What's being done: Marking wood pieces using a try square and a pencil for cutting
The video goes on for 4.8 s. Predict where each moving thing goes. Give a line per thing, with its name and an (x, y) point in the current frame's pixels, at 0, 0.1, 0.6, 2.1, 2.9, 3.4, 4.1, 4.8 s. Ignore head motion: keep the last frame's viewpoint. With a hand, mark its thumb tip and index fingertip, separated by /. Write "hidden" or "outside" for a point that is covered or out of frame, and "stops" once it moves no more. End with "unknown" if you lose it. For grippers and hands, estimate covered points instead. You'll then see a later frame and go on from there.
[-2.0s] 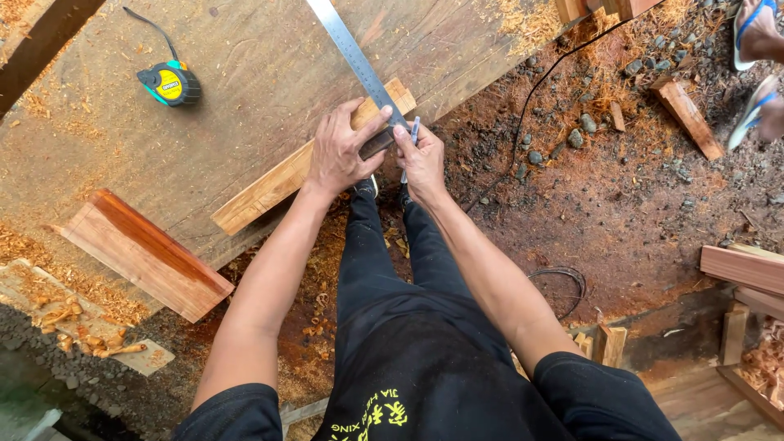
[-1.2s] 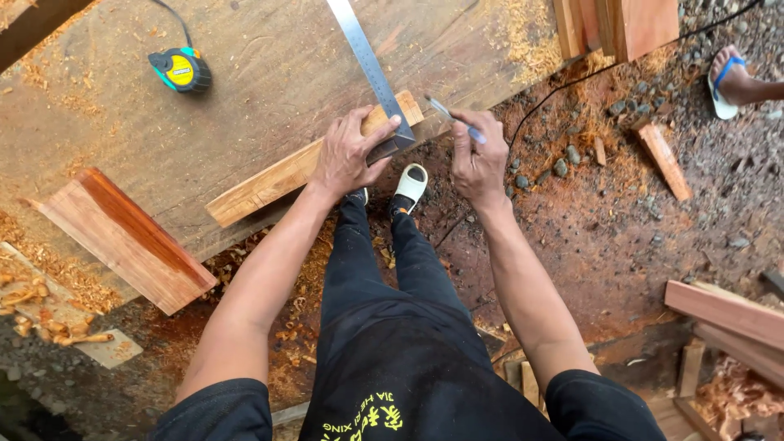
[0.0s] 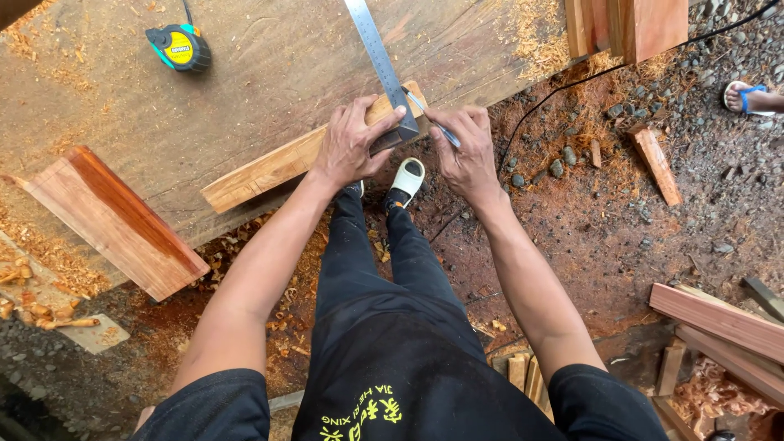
steel try square: (381, 64) (382, 66) (383, 67) (342, 93) stops
blue and white pen: (432, 119) (437, 129) (428, 140) (393, 162) (390, 162) (390, 161) (372, 149) (379, 170)
left hand: (393, 148)/(402, 110) (391, 147)/(402, 109) (390, 149)/(402, 108) (356, 167)/(364, 136) (355, 167)/(363, 136) (354, 167)/(362, 135) (355, 171)/(359, 140) (355, 170)/(358, 140)
right hand: (433, 129)/(422, 112) (438, 139)/(427, 123) (409, 132)/(411, 129) (371, 153)/(369, 149) (370, 152)/(367, 151) (367, 155)/(365, 150) (376, 164)/(368, 140) (378, 182)/(368, 163)

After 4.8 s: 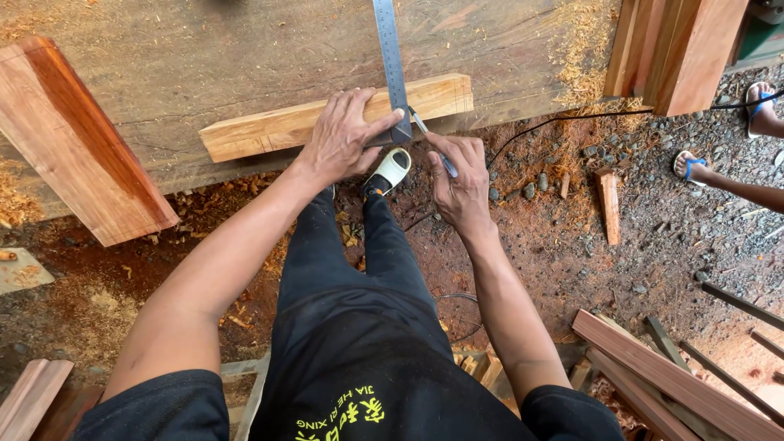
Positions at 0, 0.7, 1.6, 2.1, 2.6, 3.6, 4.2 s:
steel try square: (393, 66) (391, 67) (381, 65) (288, 77) (279, 68) (301, 88) (380, 102)
blue and white pen: (434, 142) (434, 143) (411, 151) (344, 171) (331, 167) (336, 156) (393, 180)
long pale wood piece: (337, 119) (335, 119) (344, 115) (360, 114) (394, 103) (402, 99) (388, 99)
left hand: (379, 143)/(398, 112) (378, 142)/(397, 111) (366, 164)/(376, 126) (313, 178)/(318, 136) (303, 170)/(311, 132) (302, 158)/(313, 122) (284, 157)/(258, 109)
right hand: (431, 153)/(424, 132) (432, 154)/(424, 134) (392, 143)/(387, 140) (324, 160)/(321, 157) (311, 157)/(308, 152) (316, 148)/(315, 145) (381, 166)/(379, 162)

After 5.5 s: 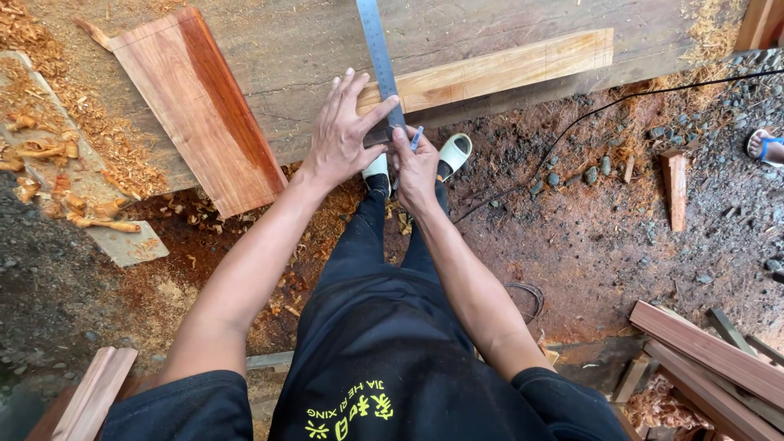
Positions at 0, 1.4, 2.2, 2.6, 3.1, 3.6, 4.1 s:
blue and white pen: (415, 141) (421, 132) (421, 130) (469, 139) (418, 117) (425, 131) (423, 124)
right hand: (399, 132)/(395, 128) (404, 121)/(399, 122) (403, 121)/(398, 122) (460, 134)/(446, 136) (416, 131)/(415, 110) (424, 141)/(421, 125) (422, 139)/(419, 120)

